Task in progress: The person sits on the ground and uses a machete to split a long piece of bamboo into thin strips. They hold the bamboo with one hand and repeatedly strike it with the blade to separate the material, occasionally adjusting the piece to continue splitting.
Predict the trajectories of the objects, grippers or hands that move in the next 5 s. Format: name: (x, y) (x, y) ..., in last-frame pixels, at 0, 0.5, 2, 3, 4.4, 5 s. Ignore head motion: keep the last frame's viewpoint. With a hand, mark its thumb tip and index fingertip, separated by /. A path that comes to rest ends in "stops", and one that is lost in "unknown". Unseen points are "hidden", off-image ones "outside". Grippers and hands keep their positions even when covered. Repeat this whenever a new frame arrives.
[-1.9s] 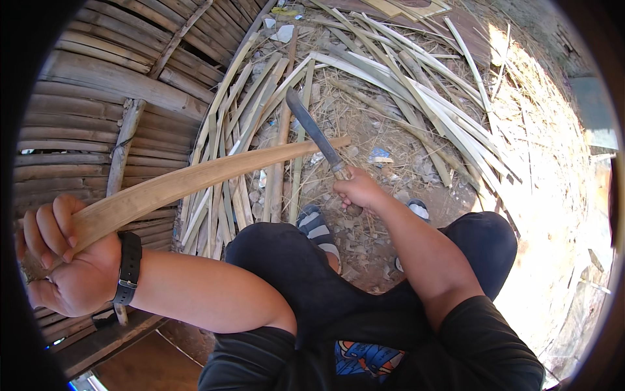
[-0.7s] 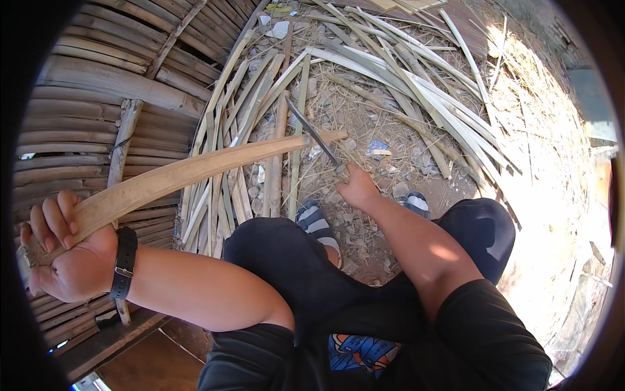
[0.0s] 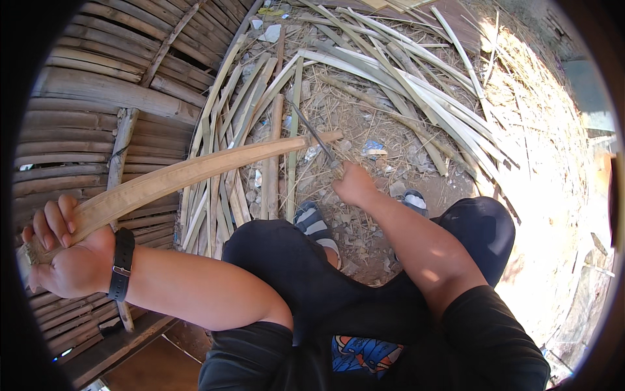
right hand: (334, 183)/(344, 173) (321, 190)/(333, 182) (325, 189)/(334, 178) (331, 188)/(340, 177) (318, 188)/(328, 177) (328, 192)/(337, 178)

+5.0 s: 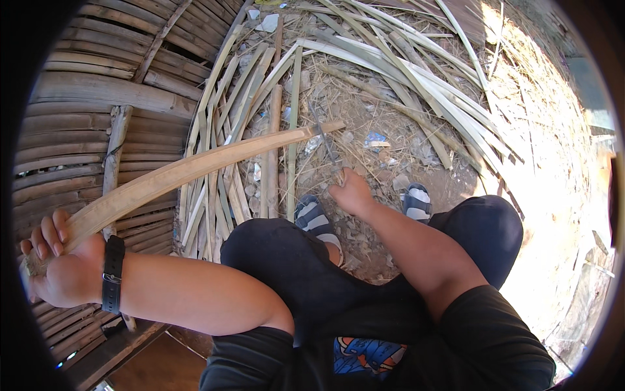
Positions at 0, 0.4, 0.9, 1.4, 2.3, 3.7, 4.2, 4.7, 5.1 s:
machete: (325, 140) (324, 137) (317, 140) (317, 139) (315, 137) (311, 127) (306, 128) (282, 124) (311, 128)
right hand: (328, 188)/(337, 172) (326, 185)/(334, 171) (322, 193)/(325, 180) (328, 189)/(330, 182) (327, 186)/(328, 180) (326, 178)/(327, 172) (324, 181)/(326, 175) (310, 181)/(310, 174) (325, 179)/(325, 175)

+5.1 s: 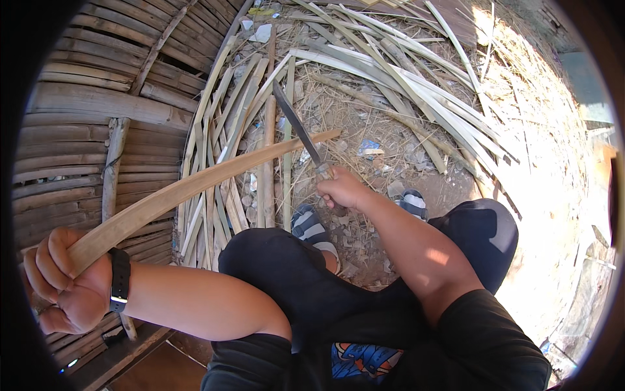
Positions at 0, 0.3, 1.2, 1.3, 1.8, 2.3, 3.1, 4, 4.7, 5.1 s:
machete: (305, 139) (315, 138) (270, 132) (303, 137) (304, 140) (297, 143) (271, 142) (306, 144) (269, 142) (310, 146)
right hand: (319, 188)/(320, 184) (323, 186)/(324, 181) (298, 190)/(295, 181) (311, 188)/(310, 181) (311, 190)/(313, 185) (311, 195)/(312, 184) (302, 196)/(302, 180) (316, 197)/(320, 186) (297, 199)/(301, 181) (318, 195)/(320, 186)

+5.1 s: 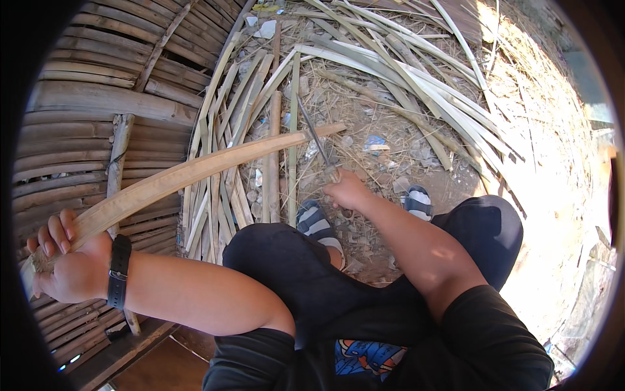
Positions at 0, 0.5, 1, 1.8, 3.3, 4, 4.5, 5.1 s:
machete: (316, 141) (306, 139) (309, 136) (258, 150) (250, 150) (315, 136) (305, 142) (306, 133)
right hand: (325, 190)/(327, 181) (316, 190)/(320, 180) (319, 186)/(323, 180) (298, 197)/(296, 180) (290, 199)/(291, 186) (325, 186)/(329, 178) (317, 189)/(320, 183) (320, 175)/(333, 159)

